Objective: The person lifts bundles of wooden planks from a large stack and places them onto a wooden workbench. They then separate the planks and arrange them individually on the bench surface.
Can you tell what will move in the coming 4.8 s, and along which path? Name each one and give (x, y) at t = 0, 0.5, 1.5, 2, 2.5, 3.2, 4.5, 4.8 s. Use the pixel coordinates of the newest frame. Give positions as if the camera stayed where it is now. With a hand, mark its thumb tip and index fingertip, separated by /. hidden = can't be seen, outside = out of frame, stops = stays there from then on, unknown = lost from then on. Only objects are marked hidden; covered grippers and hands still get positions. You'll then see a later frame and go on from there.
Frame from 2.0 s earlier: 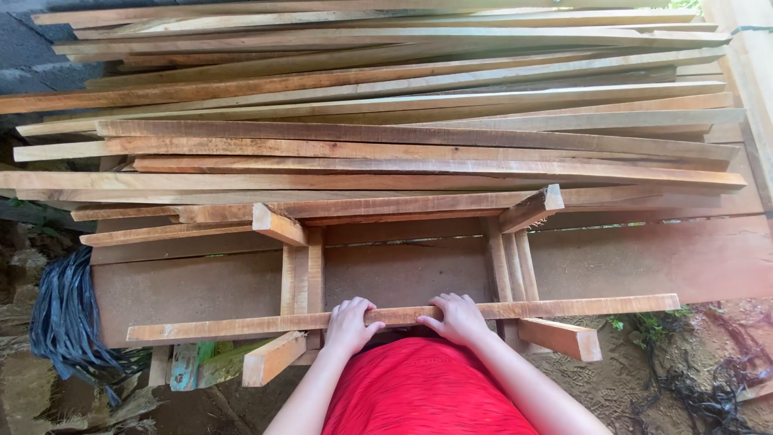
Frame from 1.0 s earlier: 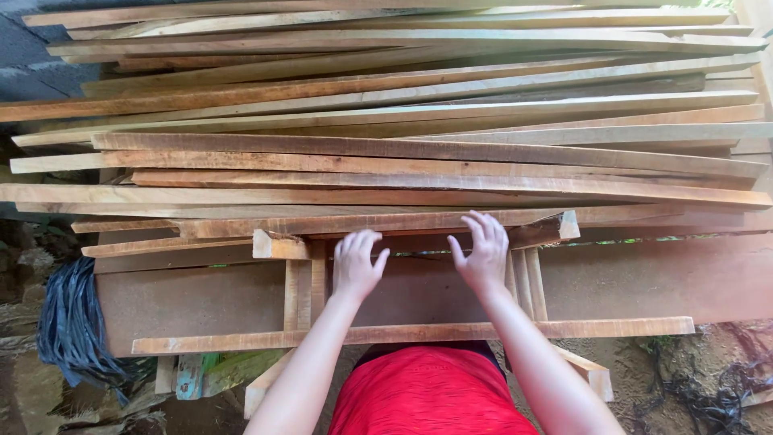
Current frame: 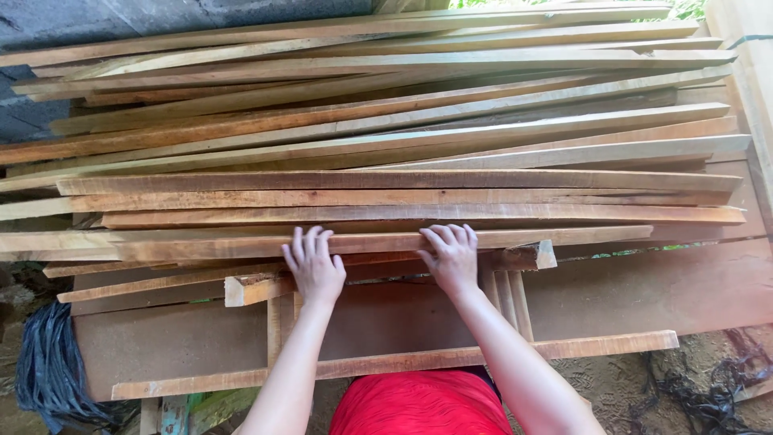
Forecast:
dark brown wooden slat: (401, 179) (401, 179) (401, 179) (408, 198) (399, 251) (391, 288) (401, 347) (402, 344)
left hand: (337, 257)/(327, 233) (359, 243)/(341, 214) (360, 204)/(344, 164) (356, 203)/(354, 184) (350, 267)/(335, 236) (362, 298)/(345, 281) (385, 369)/(376, 325) (380, 370)/(365, 331)
right hand: (420, 252)/(424, 230) (424, 236)/(434, 214) (441, 190)/(466, 165) (456, 205)/(466, 187) (443, 262)/(469, 234) (417, 298)/(430, 280) (414, 379)/(415, 331) (420, 369)/(415, 329)

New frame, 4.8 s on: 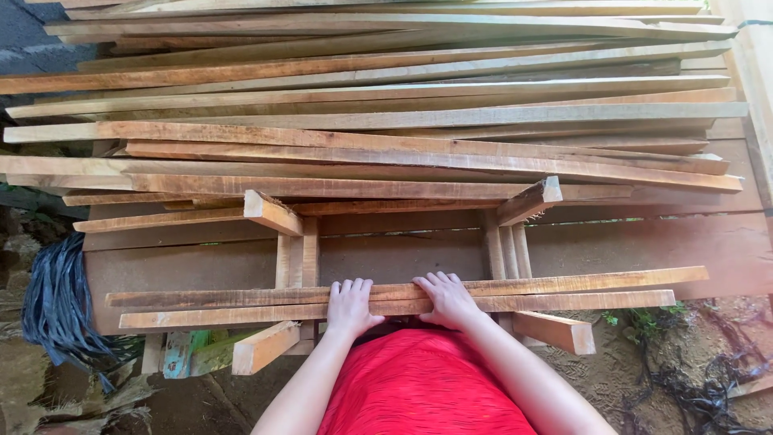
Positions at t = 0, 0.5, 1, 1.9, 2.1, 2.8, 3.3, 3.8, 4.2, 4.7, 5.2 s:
left hand: (381, 319)/(367, 282) (386, 321)/(368, 279) (381, 321)/(384, 310) (382, 318)/(383, 310) (382, 319)/(384, 311) (381, 318)/(383, 309) (385, 317)/(383, 310) (391, 307)/(379, 275) (389, 302)/(375, 281) (377, 184)/(361, 157) (373, 171)/(355, 126)
right hand: (421, 317)/(417, 280) (418, 318)/(417, 279) (410, 294)/(422, 279) (409, 296)/(417, 282) (410, 295)/(421, 280) (407, 295)/(419, 280) (406, 304)/(421, 282) (405, 300)/(415, 279) (405, 298)/(414, 277) (436, 175)/(451, 150) (447, 173)/(470, 134)

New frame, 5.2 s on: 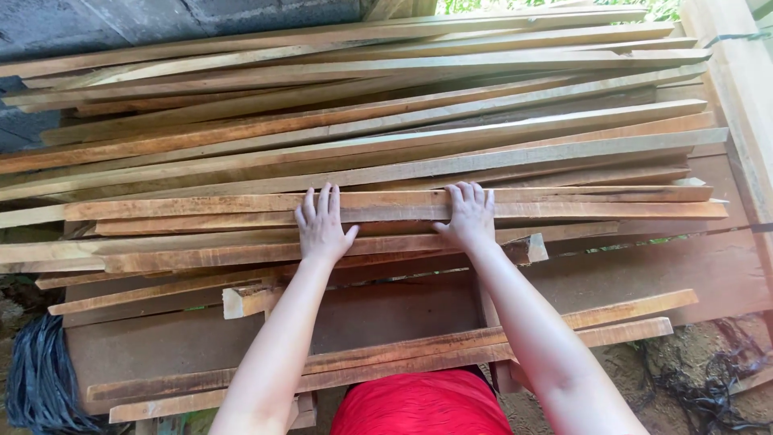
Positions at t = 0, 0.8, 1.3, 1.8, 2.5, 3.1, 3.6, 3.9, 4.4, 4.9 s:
dark brown wooden slat: (399, 350) (399, 350) (399, 350) (399, 350) (399, 350) (399, 350) (399, 350) (399, 350) (399, 350) (399, 333)
orange wooden slat with a split end: (393, 198) (398, 205) (385, 231) (390, 292) (389, 293) (398, 316) (405, 323) (407, 322) (406, 292) (411, 290)
left hand: (356, 229)/(332, 186) (346, 221)/(343, 201) (324, 252)/(313, 224) (333, 314)/(324, 291) (361, 313)/(357, 300) (391, 369)/(394, 352) (390, 370)/(395, 350) (389, 369)/(395, 350) (386, 371)/(395, 352) (391, 373)/(387, 338)
right hand: (433, 224)/(453, 183) (446, 219)/(447, 197) (437, 242)/(449, 211) (452, 302)/(456, 270) (402, 299)/(407, 282) (389, 337)/(393, 307) (398, 332)/(415, 312) (397, 340)/(417, 316) (391, 306)/(397, 297) (396, 340)/(407, 328)

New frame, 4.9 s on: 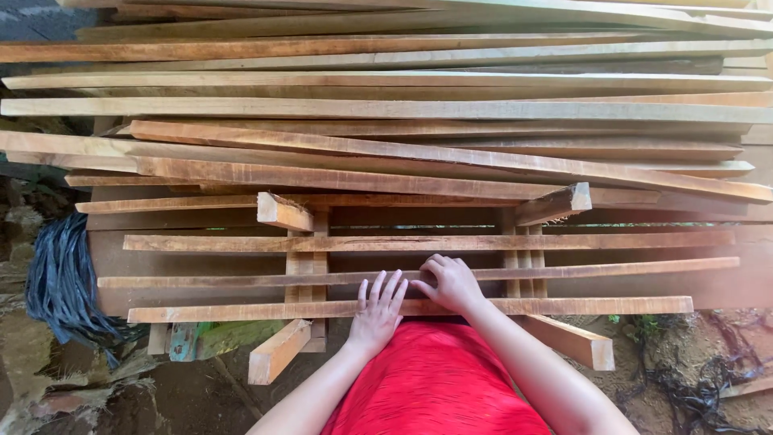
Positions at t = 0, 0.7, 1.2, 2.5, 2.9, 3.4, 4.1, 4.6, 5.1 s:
dark brown wooden slat: (418, 277) (425, 291) stops
orange wooden slat with a split end: (426, 243) (426, 243) (426, 243) (426, 268) stops
shorter reddish-brown wooden slat: (400, 185) (400, 185) (400, 185) (400, 185) (400, 185) (400, 185) (400, 185) (413, 177) (424, 123)
left hand: (402, 318)/(404, 282) (406, 319)/(405, 292) (404, 314)/(408, 305) (403, 316)/(403, 308) (402, 314)/(403, 304) (403, 316)/(386, 265) (403, 310)/(383, 265) (404, 312)/(385, 262) (414, 215)/(397, 176)
right hand: (414, 283)/(425, 274) (419, 291)/(433, 277) (412, 304)/(440, 292) (415, 276)/(434, 268) (416, 276)/(427, 261) (409, 288)/(433, 267) (427, 196)/(437, 171) (429, 196)/(433, 172) (436, 156)/(442, 125)

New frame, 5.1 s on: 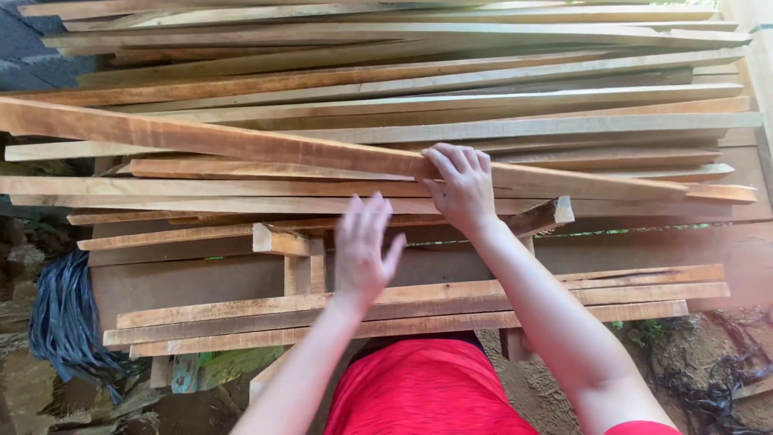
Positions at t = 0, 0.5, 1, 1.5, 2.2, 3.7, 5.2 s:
shorter reddish-brown wooden slat: (405, 163) (417, 267) (420, 258) (408, 258) (412, 277) stops
left hand: (404, 241)/(386, 205) (400, 284)/(390, 252) (390, 272)/(383, 253) (396, 340)/(395, 307) (397, 337)/(394, 300) stops
right hand: (424, 184)/(427, 155) (450, 280)/(456, 252) (431, 268)/(434, 248) (404, 268)/(401, 246) (397, 298)/(403, 267) (398, 284)/(417, 271) (395, 290)/(421, 272)

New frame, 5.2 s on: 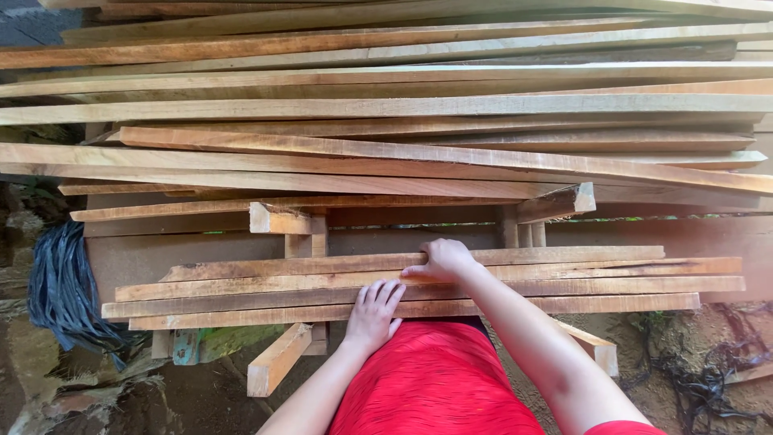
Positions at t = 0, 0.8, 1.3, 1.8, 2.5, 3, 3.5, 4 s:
left hand: (400, 321)/(400, 285) (402, 321)/(402, 286) (400, 322)/(401, 286) (408, 314)/(398, 273) (415, 312)/(391, 255) (416, 298)/(392, 253) (415, 295)/(392, 252) (409, 183)/(400, 171)
right hand: (401, 276)/(428, 259) (411, 270)/(422, 252) (403, 282)/(433, 262) (402, 276)/(431, 262) (421, 286)/(445, 246) (418, 289)/(444, 244) (420, 278)/(448, 251) (461, 172)/(476, 159)

